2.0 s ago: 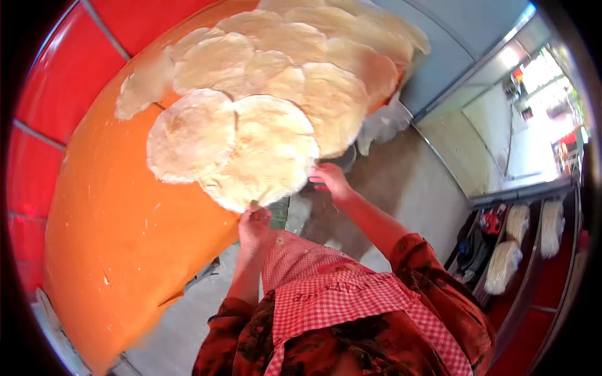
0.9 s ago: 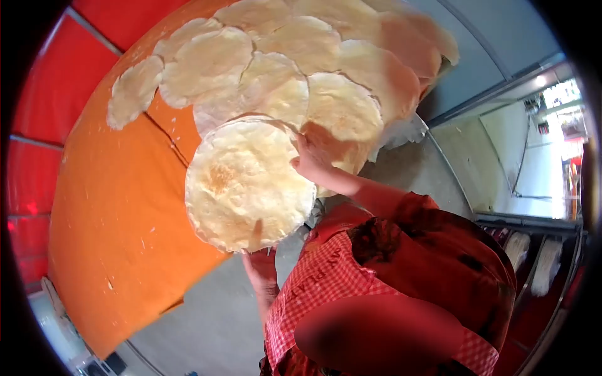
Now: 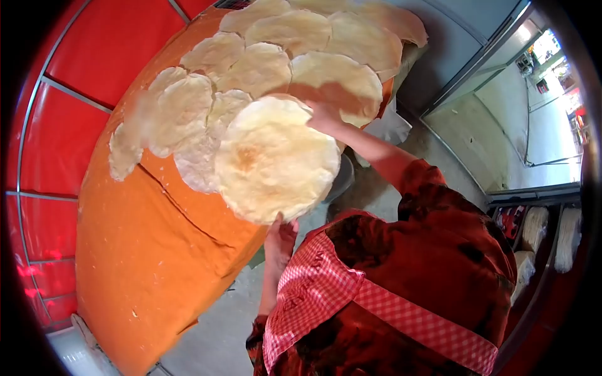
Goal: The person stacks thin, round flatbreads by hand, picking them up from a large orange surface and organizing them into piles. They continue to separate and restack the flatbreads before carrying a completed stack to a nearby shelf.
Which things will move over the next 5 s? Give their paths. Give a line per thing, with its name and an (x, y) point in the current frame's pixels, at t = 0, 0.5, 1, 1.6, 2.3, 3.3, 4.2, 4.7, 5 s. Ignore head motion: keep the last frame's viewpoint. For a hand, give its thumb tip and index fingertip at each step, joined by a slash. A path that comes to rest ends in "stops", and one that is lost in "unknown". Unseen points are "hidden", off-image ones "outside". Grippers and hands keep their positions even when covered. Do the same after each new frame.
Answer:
stack of round flatbreads: (277, 160) (283, 158) (278, 104) (227, 139) (227, 139) (227, 139) (227, 139) hidden hidden
thin round flatbread: (277, 160) (283, 156) (274, 104) (229, 139) (229, 139) (229, 139) (229, 139) hidden hidden
bunch of thin round flatbreads: (126, 146) (126, 146) (126, 146) (126, 146) (116, 144) (147, 99) (187, 122) (223, 142) (231, 138)
thin round flatbread: (181, 115) (181, 115) (181, 115) (181, 115) (181, 115) (169, 90) hidden hidden hidden
left hand: (279, 217)/(283, 213) (282, 205)/(280, 200) (226, 167)/(228, 160) (154, 212)/(146, 215) stops
right hand: (307, 123)/(302, 107) (315, 121)/(315, 115) (294, 37)/(289, 27) (159, 139)/(162, 141) (117, 134)/(119, 133) (132, 73)/(133, 71) unknown

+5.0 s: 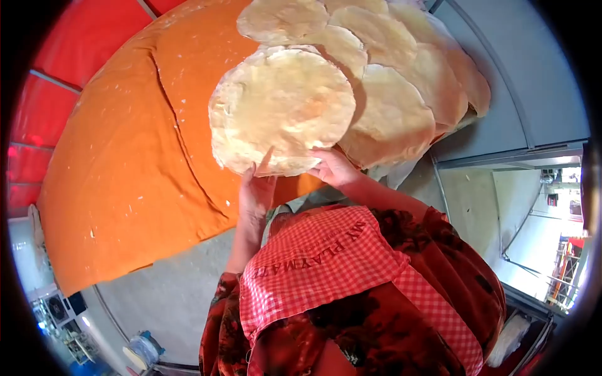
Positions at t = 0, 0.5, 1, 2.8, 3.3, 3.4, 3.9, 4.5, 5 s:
bunch of thin round flatbreads: (282, 113) (283, 108) (266, 119) hidden (267, 124) (265, 126) (242, 143) (251, 139) (253, 141)
left hand: (253, 164)/(260, 151) (252, 151)/(237, 137) (256, 169)/(266, 167) unknown
right hand: (312, 149)/(309, 150) (295, 156)/(289, 143) (266, 162)/(263, 153) unknown

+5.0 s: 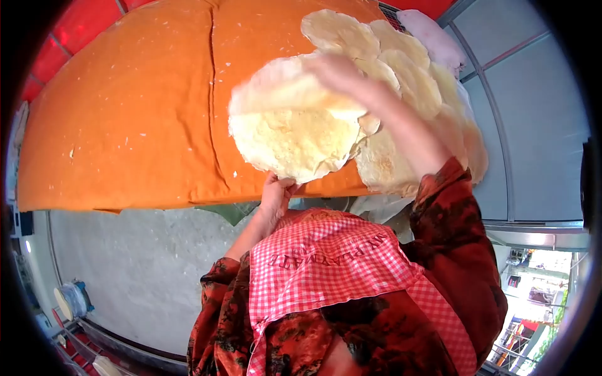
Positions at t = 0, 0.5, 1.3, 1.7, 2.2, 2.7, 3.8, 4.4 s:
bunch of thin round flatbreads: (295, 122) (290, 120) (291, 116) (290, 121) (288, 119) (286, 116) (283, 115) (294, 124)
left hand: (293, 180)/(289, 165) (292, 177)/(289, 163) (290, 164)/(290, 161) (290, 171)/(291, 168) (289, 175)/(292, 170) (225, 130)/(228, 131) (226, 138)/(241, 139) (247, 133)/(254, 126)
right hand: (309, 76)/(306, 79) (306, 159)/(304, 157) (304, 164)/(299, 154) (337, 53)/(320, 53) (304, 182)/(298, 162) (306, 168)/(299, 162) (311, 165)/(299, 162) (251, 128)/(267, 113)

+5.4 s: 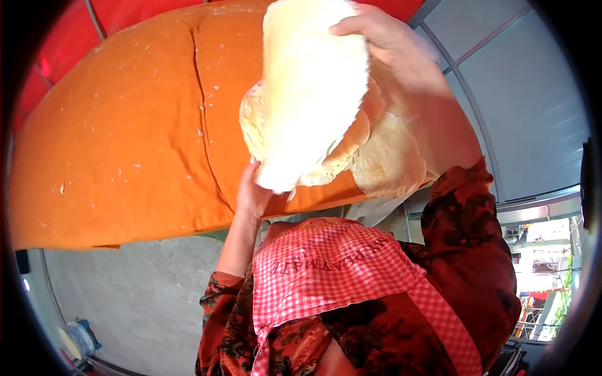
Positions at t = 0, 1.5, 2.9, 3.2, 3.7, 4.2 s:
bunch of thin round flatbreads: (310, 89) (296, 137) (165, 152) stops
left hand: (248, 160)/(261, 155) (253, 147)/(257, 140) (252, 173)/(252, 169) (277, 153)/(272, 151) (276, 130)/(286, 129) (287, 136)/(281, 132)
right hand: (332, 34)/(314, 24) (347, 123)/(340, 110) (307, 167)/(306, 150) (308, 162)/(307, 153) (303, 150)/(309, 130) (303, 125)/(300, 118)

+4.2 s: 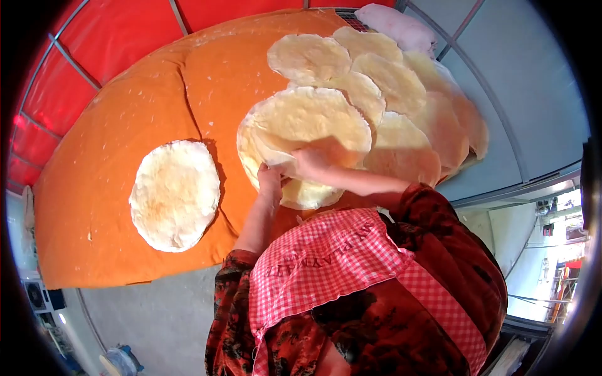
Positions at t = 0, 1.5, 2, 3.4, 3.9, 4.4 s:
stack of round flatbreads: (304, 136) (291, 151) (294, 144) stops
left hand: (283, 164)/(278, 161) (255, 176)/(253, 172) (265, 179)/(264, 176) (249, 164)/(244, 158) (258, 174)/(258, 176) (257, 173)/(263, 170)
right hand: (296, 152)/(292, 144) (305, 132)/(301, 130) (297, 174)/(294, 173) (295, 166)/(293, 163) (295, 173)/(288, 167) (285, 182)/(284, 168)

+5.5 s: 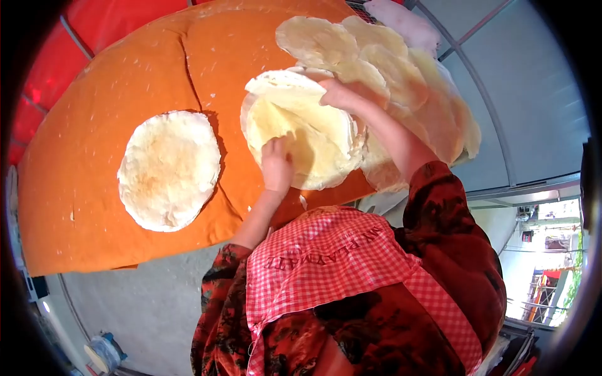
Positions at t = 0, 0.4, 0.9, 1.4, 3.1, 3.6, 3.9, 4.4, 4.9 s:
stack of round flatbreads: (303, 127) (371, 16) (317, 109) (306, 119) (298, 138) (301, 139) (300, 138) (295, 136) (153, 150)
left hand: (289, 156)/(283, 141) (290, 157)/(281, 142) (264, 144)/(256, 141) (257, 145)/(252, 138) (266, 165)/(261, 158) (263, 165)/(263, 159) (267, 166)/(269, 161) (257, 150)/(253, 145) (121, 195)/(113, 184)
right hand: (320, 102)/(309, 96) (378, 3)/outside (320, 141)/(310, 140) (305, 155)/(297, 152) (347, 121)/(341, 122) (354, 134)/(348, 128) (354, 146)/(351, 134) (348, 137)/(347, 115) (207, 113)/(206, 89)

